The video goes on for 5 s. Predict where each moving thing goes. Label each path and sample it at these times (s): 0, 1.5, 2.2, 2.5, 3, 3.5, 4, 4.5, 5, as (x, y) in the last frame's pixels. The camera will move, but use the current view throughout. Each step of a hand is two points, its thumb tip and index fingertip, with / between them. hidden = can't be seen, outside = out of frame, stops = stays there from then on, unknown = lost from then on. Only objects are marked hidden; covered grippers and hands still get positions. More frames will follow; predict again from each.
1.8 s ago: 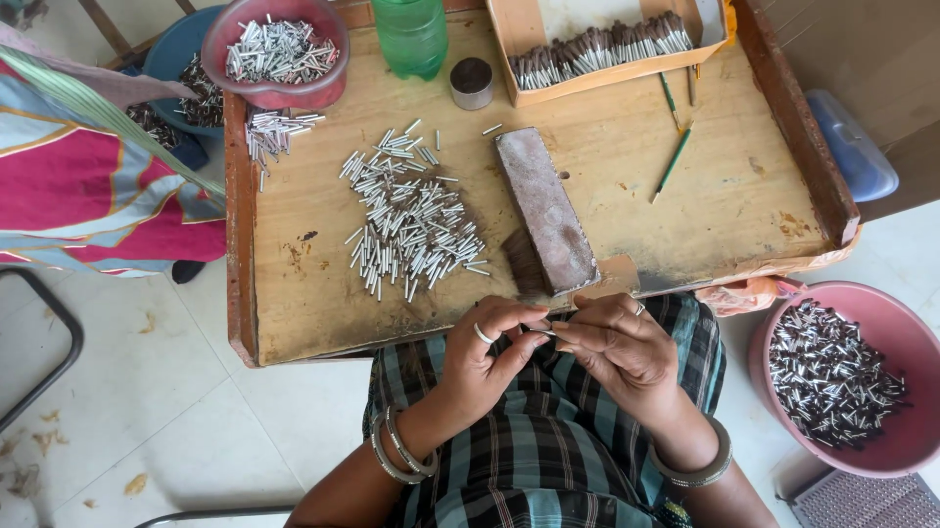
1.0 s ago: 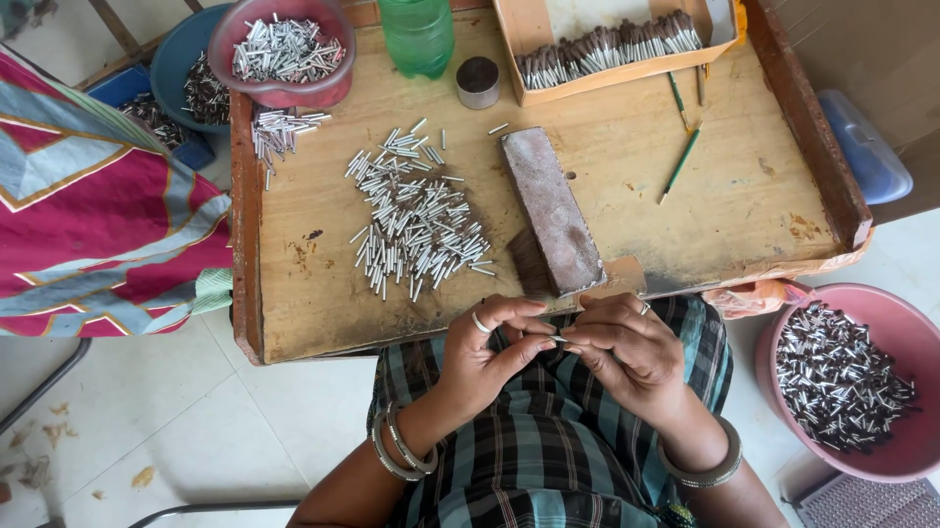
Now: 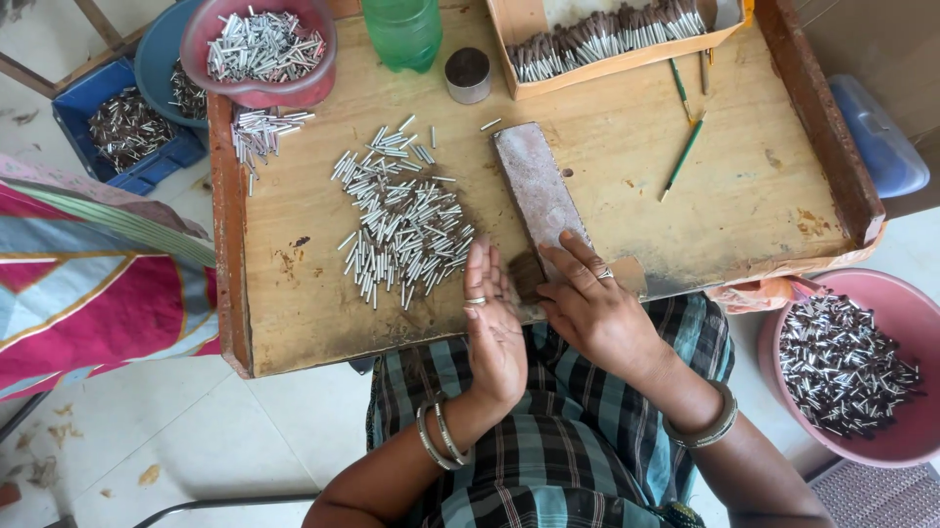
small silver metal ferrule: hidden hidden hidden hidden hidden (491, 302) (550, 336) hidden hidden
left hand: (464, 309)/(477, 241) (551, 331)/(554, 325) (425, 258)/(409, 247) (380, 252)/(372, 248) (423, 272)/(423, 264) (485, 305)/(480, 290) (533, 328)/(540, 312) (489, 297)/(497, 287) (507, 318)/(546, 307)
right hand: (549, 310)/(545, 289) (566, 351)/(552, 310) (545, 329)/(545, 324) (548, 322)/(548, 317) (548, 323)/(551, 319) (568, 327)/(566, 322) (574, 332)/(571, 330) (577, 319)/(572, 315) (609, 320)/(605, 314)

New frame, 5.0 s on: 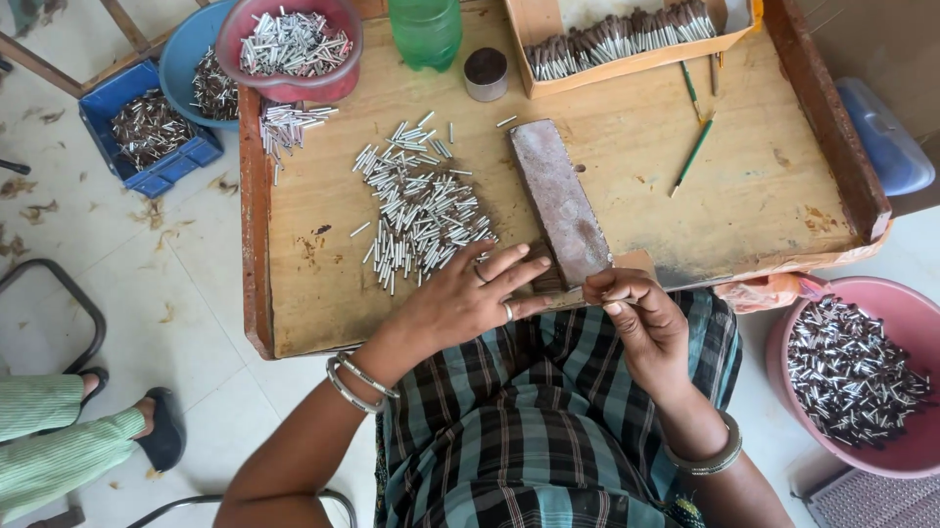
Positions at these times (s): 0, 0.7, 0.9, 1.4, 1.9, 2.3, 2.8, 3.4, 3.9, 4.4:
small silver metal ferrule: hidden hidden hidden hidden (551, 312) (559, 323) (550, 330) (558, 335) hidden hidden
left hand: (512, 302)/(550, 291) (537, 297)/(531, 272) (546, 296)/(540, 272) (483, 277)/(480, 263) (540, 317)/(552, 303) (549, 328)/(552, 310) (545, 332)/(542, 320) (552, 342)/(542, 312) (498, 281)/(492, 269) (516, 298)/(500, 281)
right hand: (611, 305)/(606, 299) (618, 312)/(618, 308) (605, 313)/(609, 309) (588, 319)/(594, 315) (579, 319)/(578, 315) (575, 324)/(576, 319) (565, 342)/(563, 325) (571, 347)/(571, 329) (556, 318)/(537, 235) (545, 304)/(528, 255)

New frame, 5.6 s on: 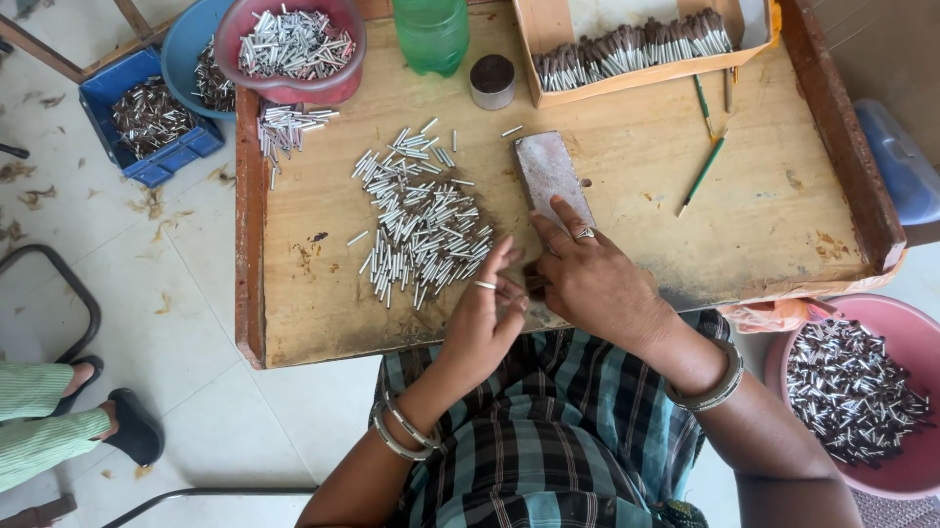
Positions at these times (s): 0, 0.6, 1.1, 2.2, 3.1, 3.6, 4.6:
left hand: (525, 302)/(498, 234) (540, 300)/(515, 220) (479, 300)/(490, 244) (516, 318)/(506, 253) (559, 344)/(570, 304) (534, 329)/(544, 334) (525, 329)/(531, 312)
right hand: (552, 295)/(550, 270) (578, 298)/(574, 282) (548, 312)/(535, 271) (542, 307)/(534, 274) (579, 338)/(566, 324) (544, 346)/(549, 327) (553, 322)/(551, 319)

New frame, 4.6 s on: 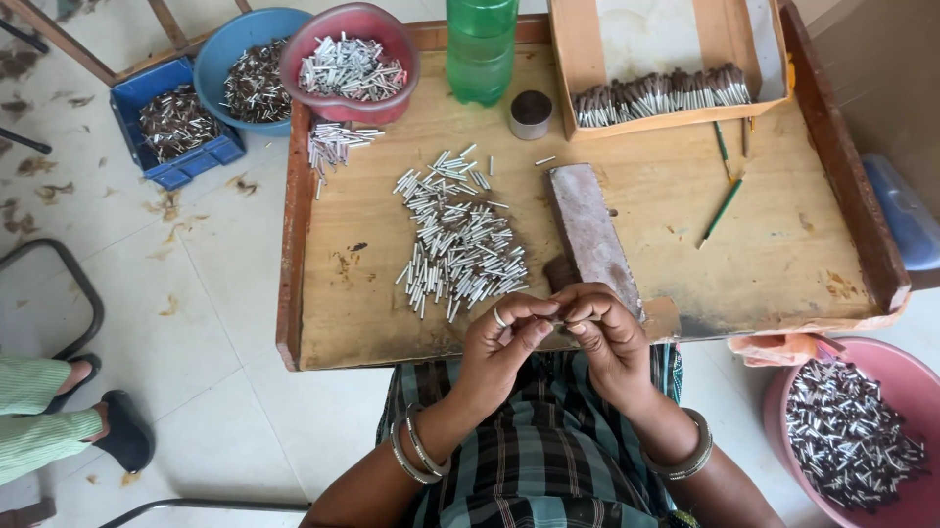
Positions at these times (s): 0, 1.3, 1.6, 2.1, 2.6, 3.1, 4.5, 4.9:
small silver metal ferrule: (554, 323) (585, 342) (574, 331) hidden hidden hidden hidden hidden
left hand: (546, 329)/(553, 313) (572, 345)/(570, 313) (565, 340)/(561, 312) (540, 326)/(550, 282) (554, 323)/(557, 252) (583, 343)/(586, 333) (574, 332)/(583, 317) (574, 340)/(582, 324)
right hand: (572, 324)/(571, 322) (593, 354)/(598, 337) (583, 346)/(589, 327) (561, 315)/(557, 282) (588, 320)/(590, 311) (596, 361)/(587, 315) (595, 328)/(592, 326) (597, 341)/(603, 334)

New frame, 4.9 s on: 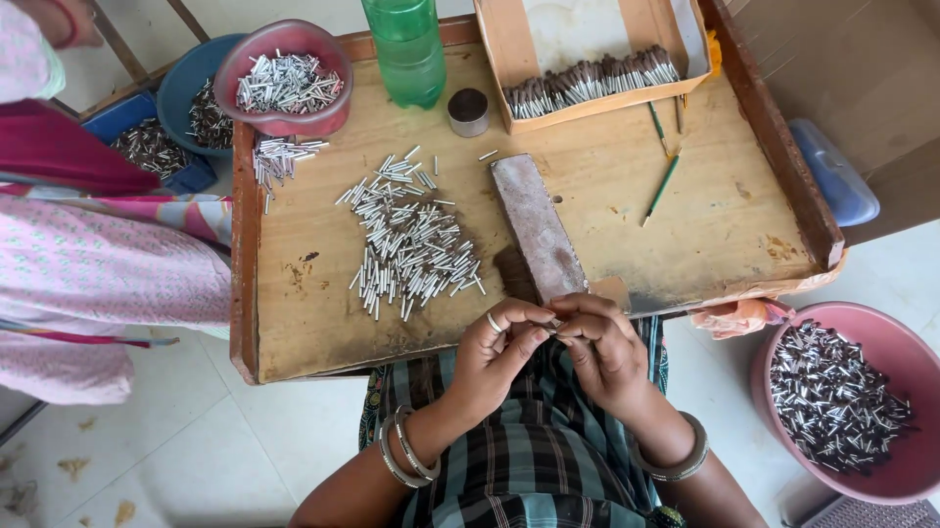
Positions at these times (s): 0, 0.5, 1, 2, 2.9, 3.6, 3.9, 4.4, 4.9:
left hand: (540, 334)/(546, 318) (536, 339)/(532, 316) (538, 347)/(531, 317) (506, 322)/(506, 282) (546, 351)/(551, 333) (473, 269)/(461, 253) (358, 213)/(350, 212) (537, 333)/(545, 323) (537, 338)/(543, 321)
right hand: (561, 333)/(565, 325) (562, 352)/(564, 332) (561, 358)/(565, 337) (530, 307)/(525, 279) (556, 355)/(547, 346) (551, 325)/(551, 318) (562, 311)/(562, 305) (558, 329)/(559, 327) (556, 346)/(555, 334)

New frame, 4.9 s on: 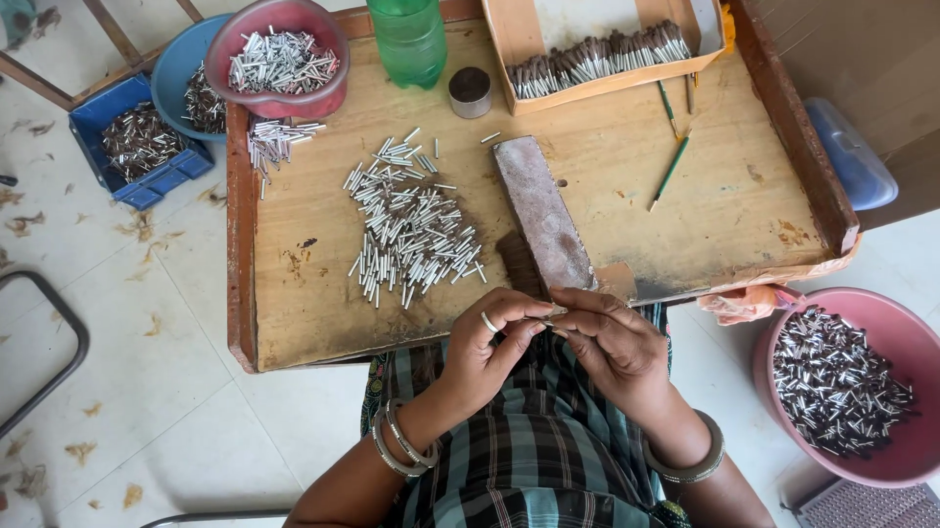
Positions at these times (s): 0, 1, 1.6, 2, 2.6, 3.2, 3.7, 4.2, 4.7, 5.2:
left hand: (539, 324)/(546, 307) (539, 343)/(536, 311) (482, 290)/(471, 254) (518, 310)/(520, 252) (548, 333)/(556, 281) (535, 322)/(540, 329) (369, 184)/(360, 180) (496, 277)/(500, 273) (549, 334)/(558, 318) (550, 336)/(547, 312)
right hand: (559, 332)/(557, 320) (557, 352)/(559, 334) (545, 302)/(545, 289) (528, 305)/(524, 268) (571, 329)/(574, 323) (545, 333)/(550, 321) (562, 308)/(567, 301) (565, 312)/(561, 310) (571, 330)/(575, 328) (568, 353)/(573, 325)

